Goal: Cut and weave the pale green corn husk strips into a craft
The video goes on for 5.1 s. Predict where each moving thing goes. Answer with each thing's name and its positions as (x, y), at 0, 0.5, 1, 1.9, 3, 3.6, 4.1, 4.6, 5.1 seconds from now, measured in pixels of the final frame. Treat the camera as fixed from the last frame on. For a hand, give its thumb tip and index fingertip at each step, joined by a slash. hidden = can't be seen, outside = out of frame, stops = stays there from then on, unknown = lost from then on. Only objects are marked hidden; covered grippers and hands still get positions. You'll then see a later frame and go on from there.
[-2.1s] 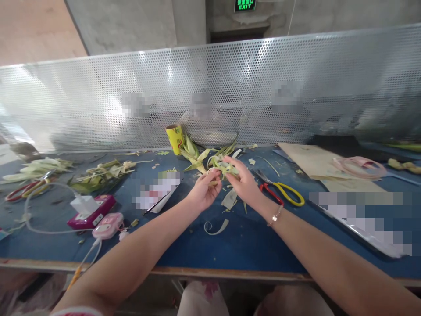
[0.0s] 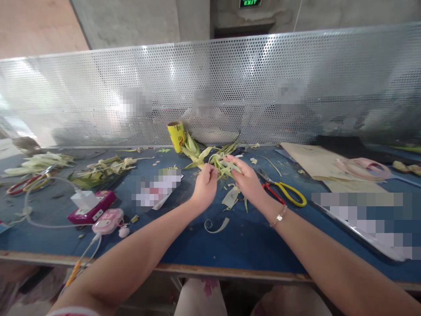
left hand: (218, 171)/(215, 175) (203, 164)/(203, 169) (207, 163)/(205, 169) (202, 164)/(203, 168) (202, 161)/(200, 165) (205, 163)/(205, 166) (206, 163)/(205, 167) (213, 164)/(210, 171) (212, 166)/(213, 169)
right hand: (230, 168)/(223, 155) (226, 176)/(218, 158) (231, 171)/(226, 155) (228, 174)/(228, 153) (225, 174)/(228, 148) (223, 174)/(228, 149) (234, 157)/(225, 151) (232, 160)/(226, 152) (233, 161)/(226, 152)

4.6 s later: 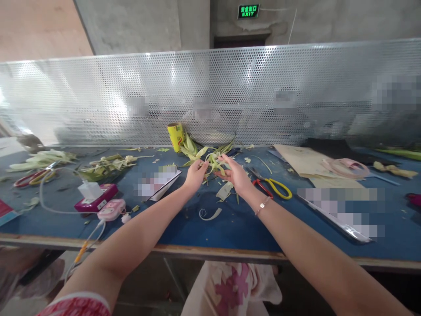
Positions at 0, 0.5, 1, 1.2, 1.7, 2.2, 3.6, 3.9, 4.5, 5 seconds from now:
right hand: (225, 157)/(220, 151) (226, 158)/(221, 151) (227, 158)/(224, 149) (227, 157)/(223, 149) (226, 158)/(222, 150) (219, 164)/(215, 153) (218, 166)/(219, 168) stops

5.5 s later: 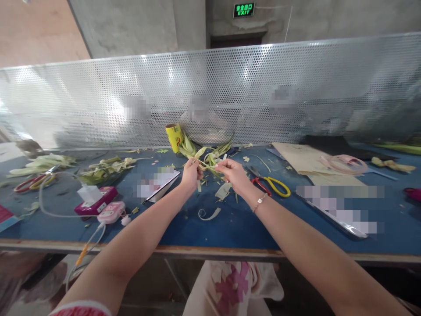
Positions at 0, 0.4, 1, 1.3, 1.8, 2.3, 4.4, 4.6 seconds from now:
left hand: (200, 161)/(198, 164) (210, 167)/(207, 167) (219, 170)/(212, 167) (216, 169)/(212, 172) (214, 170)/(212, 170) (212, 168)/(214, 165) (208, 160)/(208, 171) (208, 160)/(206, 171)
right hand: (216, 166)/(217, 167) (223, 163)/(226, 165) (222, 163)/(225, 165) (221, 162)/(225, 165) (220, 162)/(225, 165) (219, 162)/(223, 165) (216, 172)/(213, 174) (214, 172)/(211, 175)

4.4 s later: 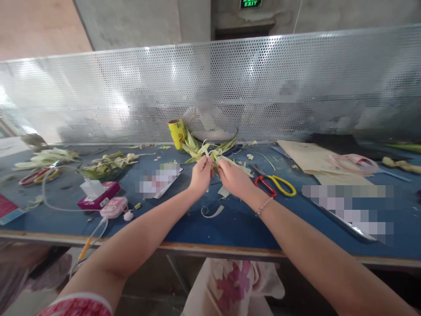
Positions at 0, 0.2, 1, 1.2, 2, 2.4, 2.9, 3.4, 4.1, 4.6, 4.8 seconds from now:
left hand: (212, 157)/(212, 167) (212, 156)/(209, 167) (213, 164)/(209, 163) (216, 165)/(213, 166) (217, 164)/(219, 165) (215, 166)/(217, 170) (215, 164)/(213, 172) (216, 162)/(215, 169) (215, 166)/(214, 168) stops

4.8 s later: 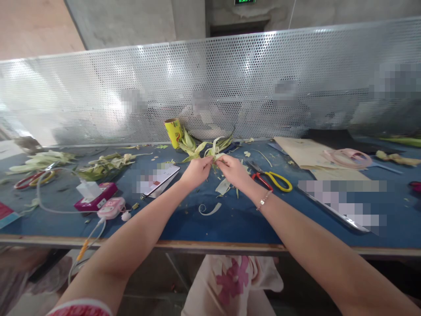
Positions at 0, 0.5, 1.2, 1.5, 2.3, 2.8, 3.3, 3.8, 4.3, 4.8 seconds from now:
left hand: (210, 163)/(214, 167) (211, 165)/(214, 169) (210, 167)/(210, 173) (210, 167)/(210, 173) (212, 156)/(209, 169) (214, 157)/(209, 171) (215, 162)/(210, 166) (212, 155)/(207, 162) (211, 153)/(206, 160) (210, 167)/(209, 157)
right hand: (217, 162)/(215, 166) (217, 162)/(215, 165) (217, 166)/(217, 170) (217, 166)/(216, 171) (216, 168)/(225, 176) (213, 172)/(212, 174) (212, 170)/(210, 172) (213, 170)/(210, 171) (213, 167)/(210, 164) (210, 173)/(214, 161)

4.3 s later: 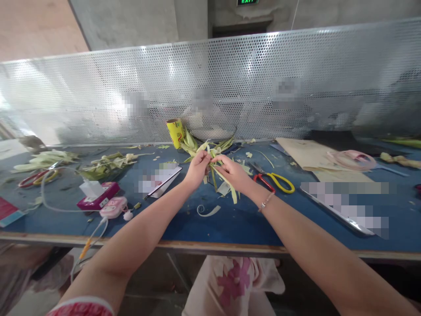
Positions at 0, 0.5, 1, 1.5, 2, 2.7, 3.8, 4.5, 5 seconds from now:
left hand: (213, 154)/(208, 160) (212, 167)/(211, 157) (217, 166)/(216, 162) (218, 165)/(219, 168) (218, 164)/(218, 167) (211, 160)/(212, 154) (212, 163)/(215, 165) (212, 161)/(215, 159) (222, 160)/(218, 165)
right hand: (215, 167)/(212, 164) (212, 174)/(216, 162) (220, 167)/(219, 164) (223, 166)/(221, 167) (222, 166)/(222, 166) (221, 164)/(220, 170) (222, 164)/(220, 170) (222, 166)/(219, 169) (223, 162)/(221, 166)

